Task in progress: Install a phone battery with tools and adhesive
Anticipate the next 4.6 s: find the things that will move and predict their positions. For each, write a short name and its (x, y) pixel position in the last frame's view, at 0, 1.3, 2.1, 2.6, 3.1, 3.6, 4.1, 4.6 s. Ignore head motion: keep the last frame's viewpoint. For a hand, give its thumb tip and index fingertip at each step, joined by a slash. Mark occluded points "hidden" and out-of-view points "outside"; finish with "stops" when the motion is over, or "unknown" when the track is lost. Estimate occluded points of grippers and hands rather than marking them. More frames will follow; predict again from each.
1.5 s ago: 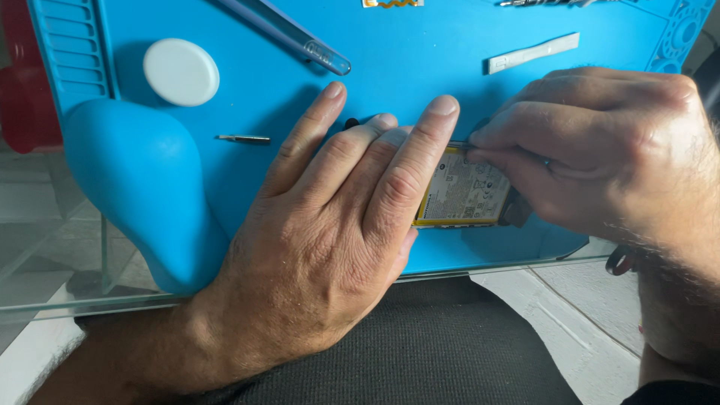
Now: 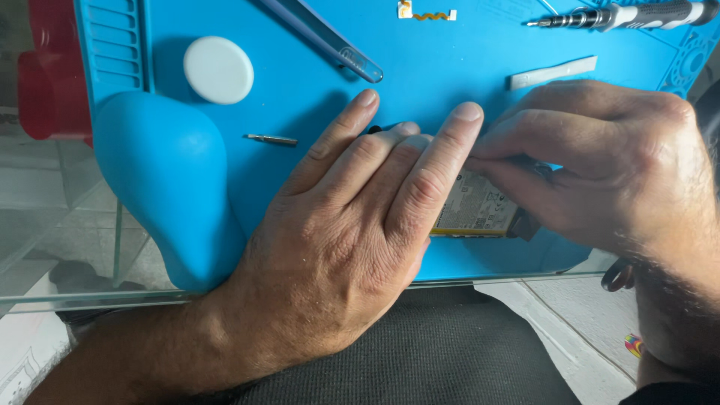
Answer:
thin translucent blue plastic pry card: hidden (470, 154) hidden hidden hidden hidden hidden (492, 162)
left hand: (440, 166)/(472, 118) (420, 189)/(462, 117) (418, 222)/(469, 112) (412, 205)/(464, 109) (436, 164)/(468, 114) (444, 174)/(469, 116) (443, 186)/(467, 120) (442, 187)/(469, 118)
right hand: (472, 139)/(481, 158) (509, 140)/(494, 164) (519, 154)/(525, 160) (602, 148)/(552, 173) (567, 141)/(527, 164) (560, 141)/(512, 163) (500, 158)/(513, 159) (519, 145)/(515, 158)

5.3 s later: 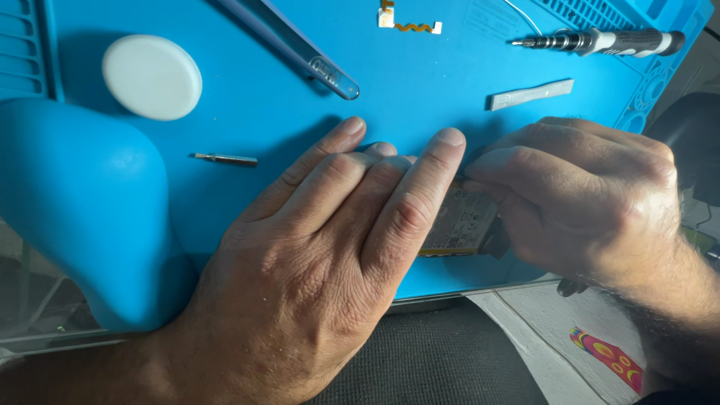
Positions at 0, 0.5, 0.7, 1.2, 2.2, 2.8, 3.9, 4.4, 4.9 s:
left hand: (420, 211)/(456, 146) (421, 207)/(446, 140) (421, 210)/(444, 141) (406, 197)/(442, 141) (419, 203)/(451, 143) (422, 210)/(455, 146) (423, 206)/(451, 139) (424, 202)/(451, 136) (420, 200)/(450, 135)
right hand: (504, 151)/(477, 175) (545, 161)/(491, 183) (560, 169)/(503, 185) (584, 176)/(530, 196) (528, 173)/(518, 184) (523, 163)/(502, 185) (505, 153)/(483, 176) (488, 146)/(472, 171) (476, 145)/(474, 171)

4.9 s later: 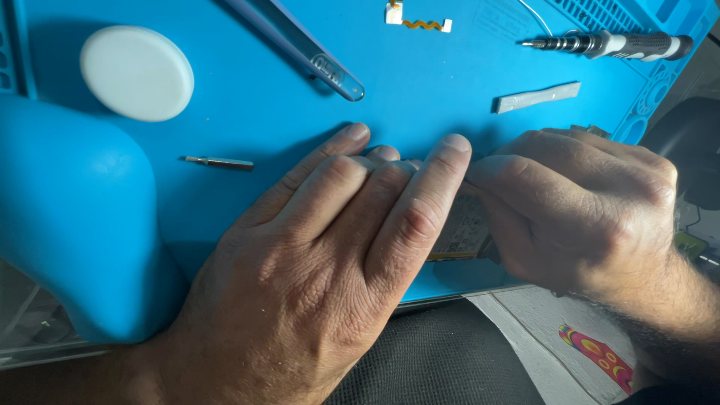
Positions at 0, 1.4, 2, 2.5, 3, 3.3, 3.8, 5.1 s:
opened smartphone with yellow-edged battery: (454, 227) (487, 237) (475, 229) (477, 232) (480, 234) (477, 235) (486, 242) (489, 233)
thin translucent blue plastic pry card: hidden (508, 175) (512, 175) (515, 174) (526, 199) (523, 201) (523, 207) (537, 196)
left hand: (427, 214)/(462, 150) (504, 189)/(504, 188) (511, 190)/(507, 188) (518, 177)/(509, 186) (530, 189)/(527, 205) (525, 191)/(524, 204) (524, 194)/(530, 206) (525, 184)/(537, 197)
right hand: (482, 155)/(479, 181) (470, 279)/(555, 199) (455, 274)/(535, 190) (457, 276)/(533, 194) (458, 278)/(530, 201) (454, 279)/(528, 203) (460, 284)/(532, 209) (462, 275)/(568, 180)

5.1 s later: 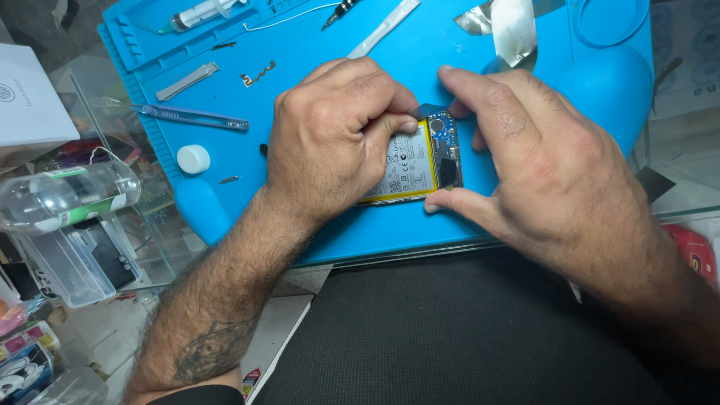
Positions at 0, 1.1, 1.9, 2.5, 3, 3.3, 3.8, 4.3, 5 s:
opened smartphone with yellow-edged battery: (396, 163) (399, 165) (348, 173) (327, 187) (331, 184) (327, 184) (327, 187) (317, 185) (326, 176)
thin translucent blue plastic pry card: (425, 111) (421, 104) (389, 106) hidden hidden hidden hidden hidden hidden
left hand: (407, 108)/(405, 114) (393, 116)/(387, 114) (364, 231)/(322, 144) (309, 195)/(307, 182) (317, 201)/(311, 171) (311, 194)/(308, 177) (317, 199)/(307, 174) (309, 192)/(299, 180) (325, 194)/(301, 173)
right hand: (423, 211)/(449, 78) (431, 206)/(450, 112) (407, 106)/(397, 103) (411, 103)/(408, 123) (400, 112)/(400, 129) (386, 115)/(386, 130) (365, 113)/(364, 134) (357, 122)/(363, 134) (407, 84)/(409, 115)

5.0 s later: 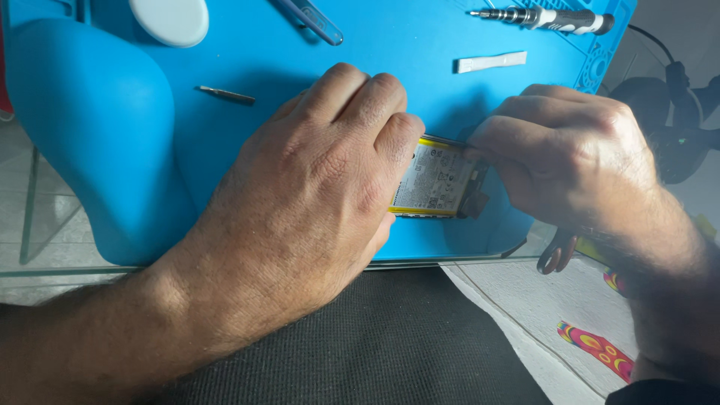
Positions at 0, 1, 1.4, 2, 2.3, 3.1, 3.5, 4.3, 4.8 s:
opened smartphone with yellow-edged battery: (422, 178) (450, 185) (479, 212) (434, 188) (427, 187) (426, 188) (423, 190) stops
thin translucent blue plastic pry card: hidden (520, 144) (513, 161) (483, 132) (489, 138) (489, 143) (508, 145) (496, 145) (496, 141)
left hand: (382, 191)/(379, 156) (412, 254)/(429, 134) (496, 168)/(499, 152) (471, 148)/(475, 135) (479, 149)/(482, 149) (477, 153)/(488, 159) (495, 162)/(507, 153) (493, 148)/(496, 154) (491, 148)/(493, 150)
right hand: (494, 122)/(486, 150) (549, 159)/(538, 148) (461, 257)/(534, 164) (446, 239)/(510, 162) (446, 240)/(508, 164) (447, 240)/(504, 167) (445, 240)/(503, 164) (447, 243)/(500, 167) (449, 237)/(506, 164)

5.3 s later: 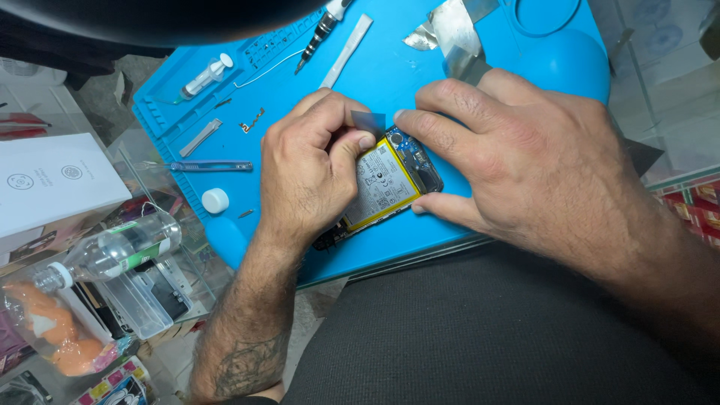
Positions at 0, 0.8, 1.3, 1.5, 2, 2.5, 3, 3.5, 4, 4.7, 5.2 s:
opened smartphone with yellow-edged battery: (370, 188) (369, 189) (365, 189) (366, 190) (360, 194) (350, 201) stops
thin translucent blue plastic pry card: (369, 123) (357, 131) (343, 132) (337, 131) (311, 116) (414, 209) (459, 262) (482, 253) (455, 285) (526, 192) (477, 170)
left hand: (361, 135)/(369, 137) (357, 142)/(370, 142) (346, 150)/(356, 147) (345, 147)/(354, 147) (324, 127)/(326, 129) (400, 215)/(371, 212) (464, 303)/(449, 273) (415, 289)/(419, 278) (415, 300)/(420, 312) (343, 310)/(349, 333) (293, 353)/(285, 349)
right hand: (419, 210)/(412, 120) (421, 211)/(413, 119) (419, 208)/(409, 115) (422, 209)/(409, 115) (421, 219)/(407, 118) (433, 184)/(432, 160) (482, 236)/(485, 227) (504, 241)/(517, 235) (480, 266)/(491, 263) (537, 183)/(534, 180) (495, 173)/(496, 163)

